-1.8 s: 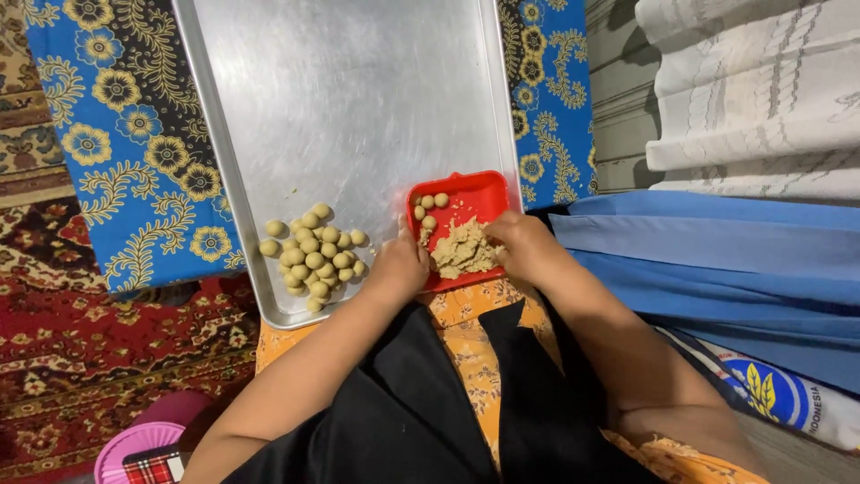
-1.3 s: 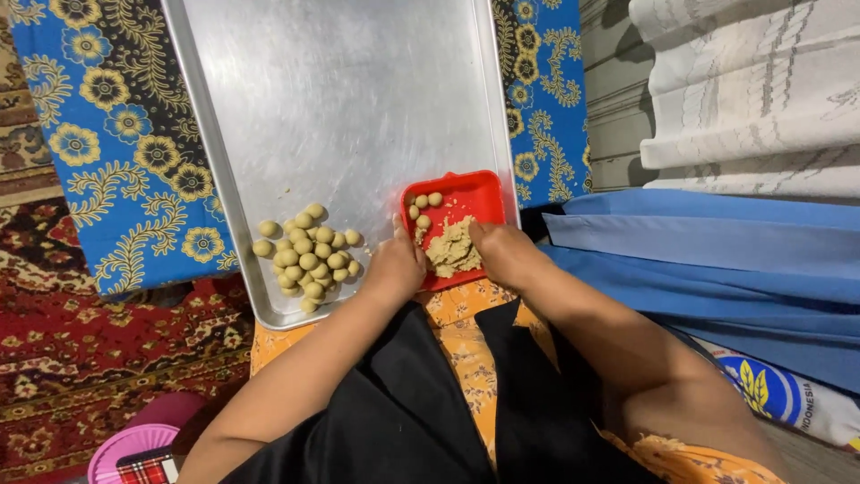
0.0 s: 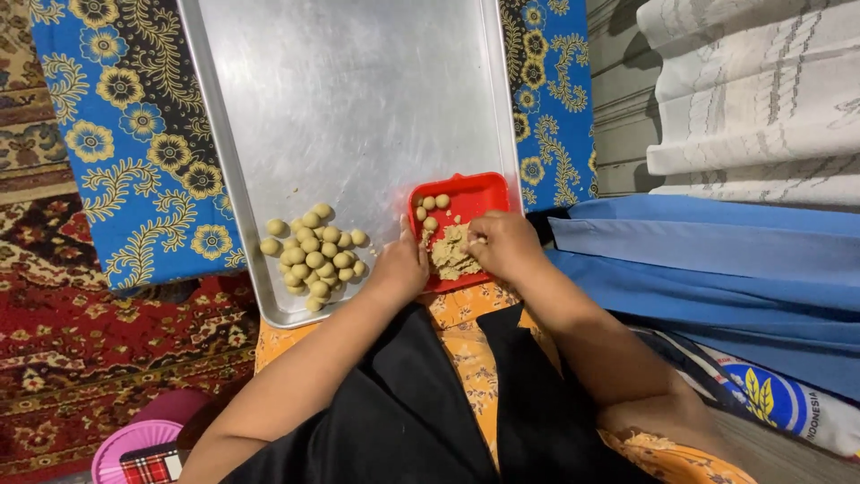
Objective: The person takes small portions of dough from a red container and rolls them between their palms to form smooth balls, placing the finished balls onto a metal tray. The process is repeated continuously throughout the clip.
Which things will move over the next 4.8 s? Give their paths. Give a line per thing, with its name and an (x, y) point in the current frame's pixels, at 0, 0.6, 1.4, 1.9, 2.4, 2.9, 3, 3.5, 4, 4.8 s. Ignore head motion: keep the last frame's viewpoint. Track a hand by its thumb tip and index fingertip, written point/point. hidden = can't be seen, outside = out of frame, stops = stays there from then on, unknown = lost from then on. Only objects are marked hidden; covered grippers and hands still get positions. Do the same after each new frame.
left hand: (424, 249)/(403, 225) (426, 248)/(404, 223) (429, 246)/(418, 249) (427, 251)/(407, 231) (426, 250)/(405, 227) (426, 247)/(406, 230) (425, 245)/(408, 231) (429, 246)/(415, 238) (427, 245)/(416, 251) (425, 248)/(415, 251)
right hand: (468, 247)/(469, 241) (437, 273)/(431, 249) (474, 235)/(451, 235) (464, 240)/(444, 233) (461, 242)/(448, 222) (448, 261)/(422, 250) (449, 267)/(432, 265) (438, 273)/(447, 223) (462, 249)/(460, 220) (468, 250)/(452, 243)

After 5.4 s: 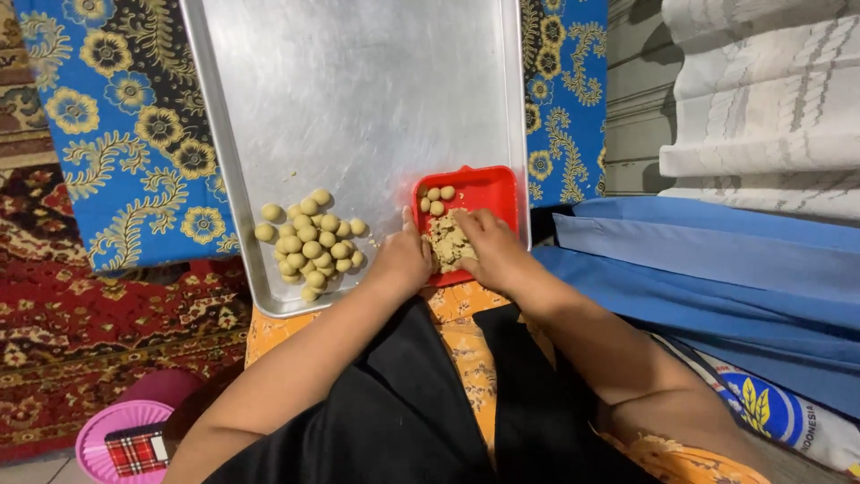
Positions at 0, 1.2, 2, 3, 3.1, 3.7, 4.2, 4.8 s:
left hand: (433, 245)/(412, 227) (433, 241)/(422, 242) (437, 231)/(423, 237) (441, 234)/(426, 234) (441, 235)/(427, 235) (439, 238)/(421, 231) (440, 240)/(425, 238) (440, 241)/(417, 222)
right hand: (460, 264)/(454, 214) (473, 246)/(464, 240) (471, 256)/(474, 205) (475, 269)/(465, 260) (476, 259)/(467, 255) (501, 238)/(484, 215) (498, 240)/(484, 227) (475, 263)/(491, 236)

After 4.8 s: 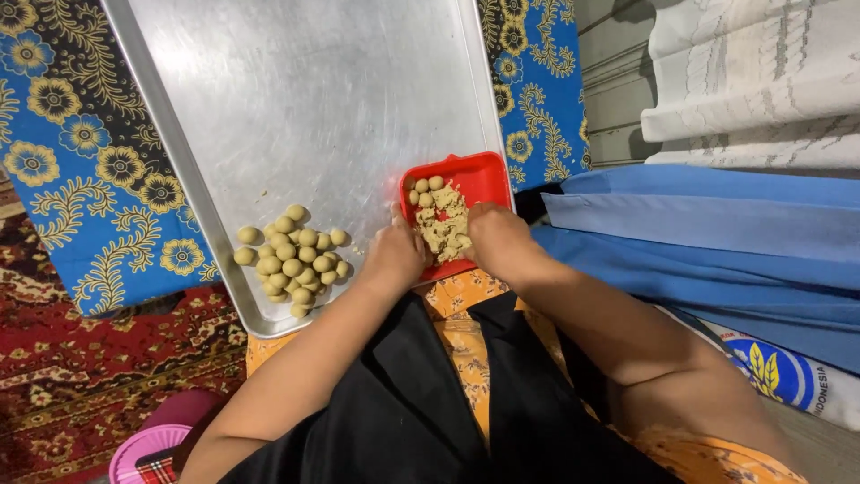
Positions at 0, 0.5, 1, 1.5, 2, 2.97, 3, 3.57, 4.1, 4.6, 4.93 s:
left hand: (422, 240)/(399, 223) (422, 240)/(397, 221) (408, 231)/(382, 203) (412, 236)/(386, 212) (408, 240)/(388, 225) (411, 237)/(392, 225) (412, 237)/(391, 221) (410, 244)/(398, 243) (415, 242)/(400, 238) (412, 243)/(393, 227) (411, 239)/(394, 226)
right hand: (466, 254)/(479, 225) (484, 234)/(483, 220) (477, 251)/(471, 218) (474, 246)/(472, 223) (472, 245)/(461, 209) (470, 253)/(462, 215) (469, 254)/(461, 217) (462, 236)/(464, 220) (434, 238)/(437, 215) (424, 245)/(431, 239) (420, 252)/(413, 224)

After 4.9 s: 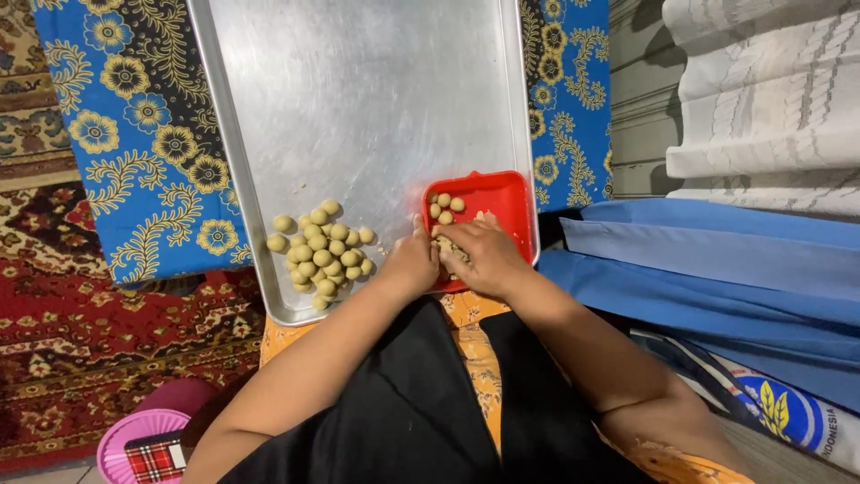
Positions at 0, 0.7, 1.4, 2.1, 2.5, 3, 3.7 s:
crumbly tan dough: (462, 245) (473, 238) (471, 243) (471, 242) (464, 239) (461, 246) (474, 228)
left hand: (438, 244)/(421, 231) (436, 243)/(419, 224) (438, 245)/(418, 231) (435, 241)/(422, 241) (435, 246)/(418, 236) (431, 246)/(416, 225) (426, 246)/(415, 213)
right hand: (445, 257)/(440, 230) (450, 255)/(439, 243) (497, 253)/(480, 234) (486, 247)/(476, 228) (477, 244)/(470, 241) (471, 250)/(451, 242) (450, 263)/(437, 254)

